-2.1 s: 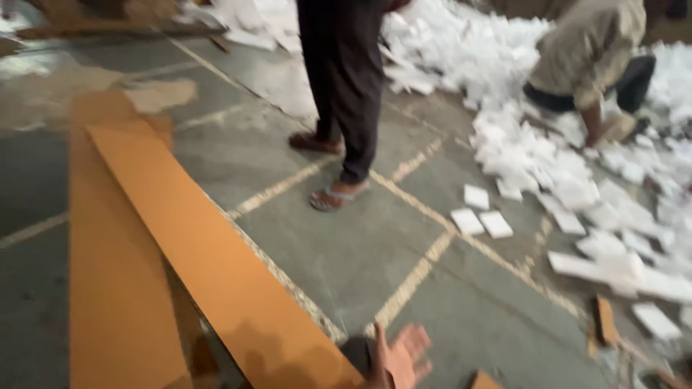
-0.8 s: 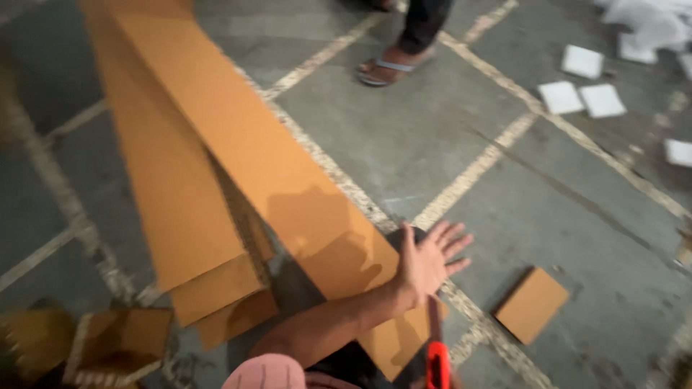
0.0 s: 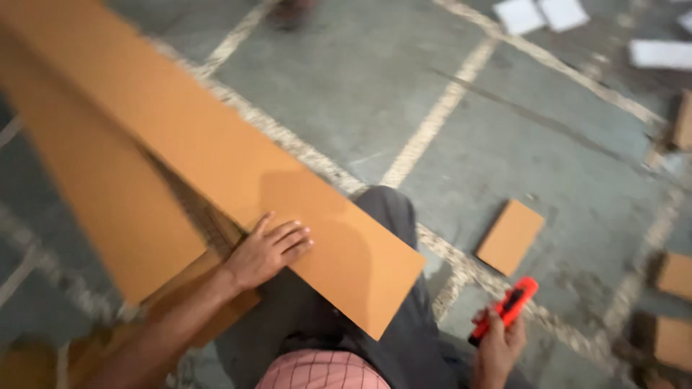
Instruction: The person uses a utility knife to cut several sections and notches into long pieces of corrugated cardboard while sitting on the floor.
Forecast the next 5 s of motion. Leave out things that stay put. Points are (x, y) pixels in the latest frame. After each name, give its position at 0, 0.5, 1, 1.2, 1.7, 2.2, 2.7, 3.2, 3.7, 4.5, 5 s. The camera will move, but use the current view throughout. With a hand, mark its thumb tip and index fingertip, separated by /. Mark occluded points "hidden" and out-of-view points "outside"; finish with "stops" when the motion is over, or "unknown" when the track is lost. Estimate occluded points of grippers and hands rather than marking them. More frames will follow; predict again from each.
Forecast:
orange utility knife: (508, 308) (545, 339) (540, 315) (541, 328) (524, 317) (522, 254) (519, 248) (505, 250) (489, 287) (514, 248) (513, 240)
long honeycomb cardboard strip: (205, 151) (377, 144) (401, 149) (384, 145) (361, 140) (370, 137) (373, 138) (380, 139) (345, 128) (366, 135) (377, 131)
left hand: (292, 259)/(312, 240) (488, 201)/(503, 181) (492, 217)/(503, 201) (469, 200)/(480, 193) (483, 215)/(485, 193) (479, 211)/(490, 190) (482, 211)/(491, 188) (484, 211)/(491, 187) (474, 209)/(489, 189) (497, 217)/(499, 198) (499, 217)/(501, 200)
right hand: (491, 311)/(503, 296) (528, 339)/(542, 329) (516, 323)/(556, 322) (520, 330)/(561, 331) (505, 320)/(545, 310) (500, 276)/(529, 256) (497, 272)/(525, 250) (487, 269)/(512, 250) (493, 291)/(513, 276) (491, 269)/(521, 250) (490, 264)/(517, 246)

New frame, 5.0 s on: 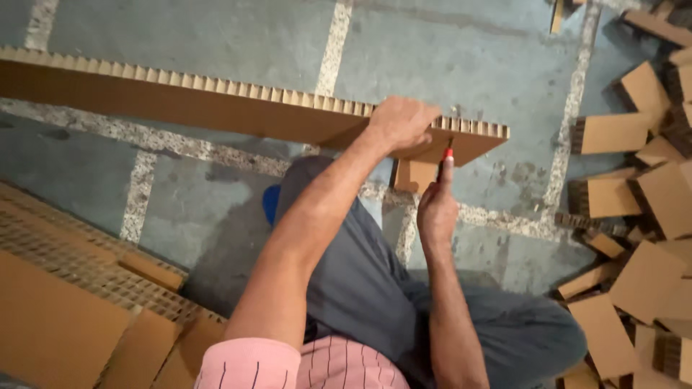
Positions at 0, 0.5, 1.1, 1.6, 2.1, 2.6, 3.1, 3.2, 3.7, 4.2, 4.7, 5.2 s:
orange utility knife: (448, 158) (487, 210) (455, 168) (455, 154) (419, 188) (531, 206) (449, 163) (447, 161) (452, 154) (451, 152) (426, 180) (532, 234)
long honeycomb cardboard strip: (249, 110) (209, 114) (247, 119) (247, 116) (242, 112) (251, 122) (242, 118) (240, 119) (246, 119) (249, 117) (252, 117) (220, 119)
rectangular cardboard piece: hidden hidden hidden hidden (466, 145) (586, 66) stops
left hand: (428, 142)/(425, 123) (385, 143)/(389, 126) (420, 141)/(416, 119) (422, 140)/(418, 117) (417, 137)/(413, 119) (383, 136)/(384, 113) (417, 143)/(418, 122) (417, 142)/(419, 121) (418, 143)/(421, 121) (417, 141)/(422, 120) (418, 141)/(421, 120) (371, 140)/(371, 122)
right hand: (434, 189)/(453, 162) (481, 218)/(500, 202) (442, 195)/(462, 168) (442, 185)/(463, 156) (415, 211)/(423, 181) (512, 218)/(550, 204) (436, 193)/(454, 165) (436, 193)/(455, 165) (440, 186)/(459, 156) (440, 183)/(458, 153) (420, 207)/(428, 177) (510, 234)/(547, 226)

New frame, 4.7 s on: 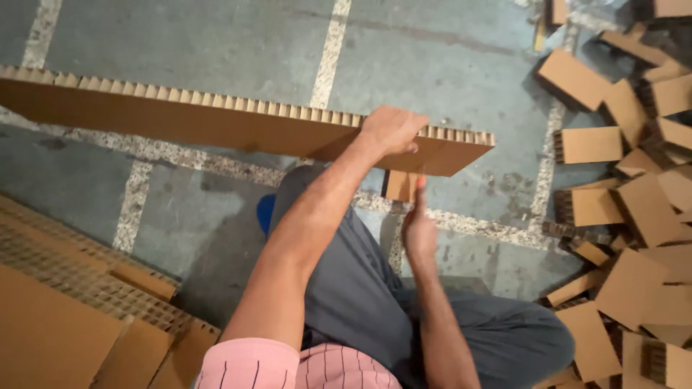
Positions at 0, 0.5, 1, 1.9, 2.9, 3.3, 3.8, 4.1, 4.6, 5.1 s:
orange utility knife: (419, 187) (523, 242) (445, 171) (413, 195) (424, 169) (417, 183) (464, 178) (540, 183) (553, 189) (458, 196)
long honeycomb cardboard strip: (249, 124) (217, 126) (251, 127) (236, 122) (221, 118) (228, 120) (253, 122) (263, 121) (281, 128) (284, 129)
rectangular cardboard piece: hidden (634, 140) (620, 141) (620, 141) (620, 141) (620, 141) (620, 141) (620, 141) hidden hidden
rectangular cardboard piece: hidden hidden hidden (457, 151) (447, 154) (447, 154) (550, 153) (566, 162) (620, 177) (620, 177)
left hand: (412, 149)/(415, 129) (366, 148)/(366, 130) (412, 146)/(412, 124) (409, 146)/(408, 125) (309, 140)/(310, 119) (301, 131)/(297, 110) (315, 133)/(311, 113) (320, 133)/(316, 108) (373, 141)/(370, 123) (381, 145)/(393, 121)
right hand: (414, 214)/(422, 184) (501, 241)/(537, 233) (432, 198)/(453, 171) (411, 219)/(419, 191) (423, 192)/(435, 162) (421, 201)/(427, 177) (456, 188)/(470, 168) (536, 193)/(551, 174) (533, 196)/(557, 183) (444, 211)/(472, 188)

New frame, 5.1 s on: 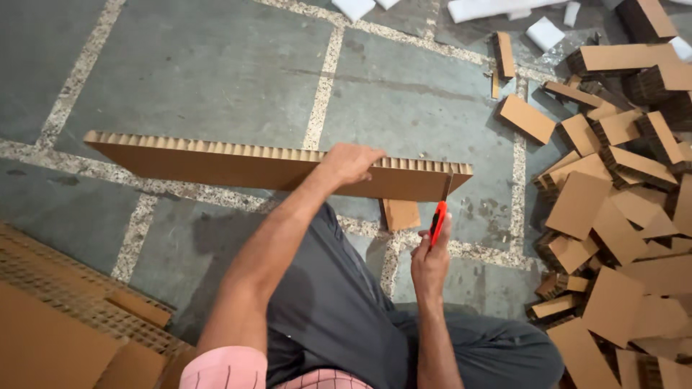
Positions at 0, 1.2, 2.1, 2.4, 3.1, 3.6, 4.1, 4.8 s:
orange utility knife: (439, 219) (419, 200) (427, 203) (425, 201) (402, 227) (542, 258) (428, 201) (430, 190)
long honeycomb cardboard strip: (281, 166) (277, 163) (296, 168) (296, 166) (279, 164) (302, 172) (325, 169) (329, 168)
rectangular cardboard piece: hidden hidden hidden hidden (442, 185) (563, 240) (539, 250) (539, 250)
left hand: (368, 177)/(377, 156) (397, 178)/(391, 161) (396, 181)/(396, 163) (397, 180)/(395, 162) (397, 177)/(395, 159) (376, 181)/(381, 164) (400, 181)/(398, 164) (402, 178)/(401, 161)
right hand: (428, 234)/(451, 212) (411, 226)/(424, 202) (418, 228)/(435, 201) (418, 227)/(432, 200) (404, 247)/(411, 217) (519, 257)/(558, 253) (420, 226)/(436, 200) (419, 216)/(435, 189)

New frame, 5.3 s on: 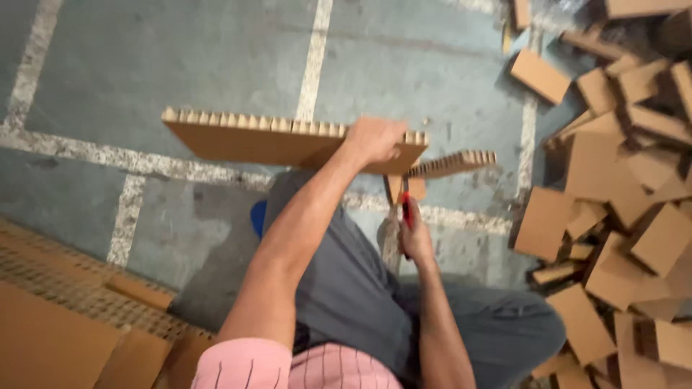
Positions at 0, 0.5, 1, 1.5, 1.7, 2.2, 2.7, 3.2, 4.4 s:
orange utility knife: (407, 209) (449, 186) (430, 163) (412, 176) (404, 190) (530, 209) (431, 165) (434, 155) (476, 195)
long honeycomb cardboard strip: (294, 143) (343, 139) (347, 135) (346, 130) (325, 128) (349, 143) (369, 140) (371, 137) (398, 142)
rectangular cardboard piece: hidden hidden hidden hidden (448, 162) (498, 222) stops
left hand: (392, 152)/(394, 132) (397, 149)/(400, 130) (398, 143)/(403, 126) (400, 140)/(403, 123) (401, 141)/(402, 123) (374, 149)/(376, 130) (393, 141)/(396, 122) (398, 140)/(402, 121) (398, 145)/(403, 128)
right hand: (407, 219)/(419, 192) (437, 204)/(463, 179) (418, 191)/(436, 163) (405, 200)/(418, 173) (402, 215)/(408, 187) (495, 220)/(526, 207) (420, 193)/(437, 165) (423, 184)/(442, 155) (459, 212)/(492, 191)

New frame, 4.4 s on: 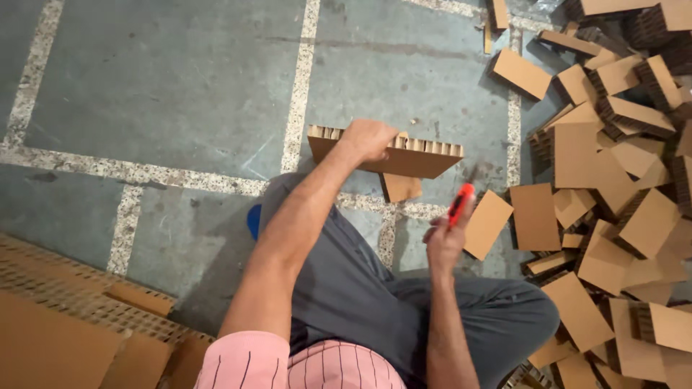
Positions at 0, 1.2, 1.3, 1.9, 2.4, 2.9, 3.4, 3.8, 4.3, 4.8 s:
orange utility knife: (460, 203) (395, 198) (416, 208) (439, 198) (425, 176) (418, 180) (399, 195) (478, 229) (471, 232) (451, 233)
long honeycomb cardboard strip: (384, 155) (367, 149) (367, 155) (413, 161) (413, 160) (421, 156) (394, 150) (410, 171) (418, 210) (407, 215)
rectangular cardboard piece: hidden hidden hidden hidden hidden hidden (445, 149) (556, 129) stops
left hand: (384, 157)/(388, 142) (390, 154)/(393, 139) (391, 153)/(395, 138) (394, 163)/(397, 148) (395, 155)/(399, 142) (400, 152)/(404, 138) (397, 157)/(401, 143) (391, 173)/(390, 144) (383, 217)/(388, 208) (382, 201)/(364, 165)
right hand: (444, 220)/(474, 199) (399, 220)/(406, 193) (424, 214)/(435, 190) (429, 217)/(450, 192) (415, 202)/(432, 175) (408, 200)/(426, 175) (398, 224)/(406, 198) (461, 229)/(468, 226) (437, 231)/(447, 214) (419, 238)/(430, 220)

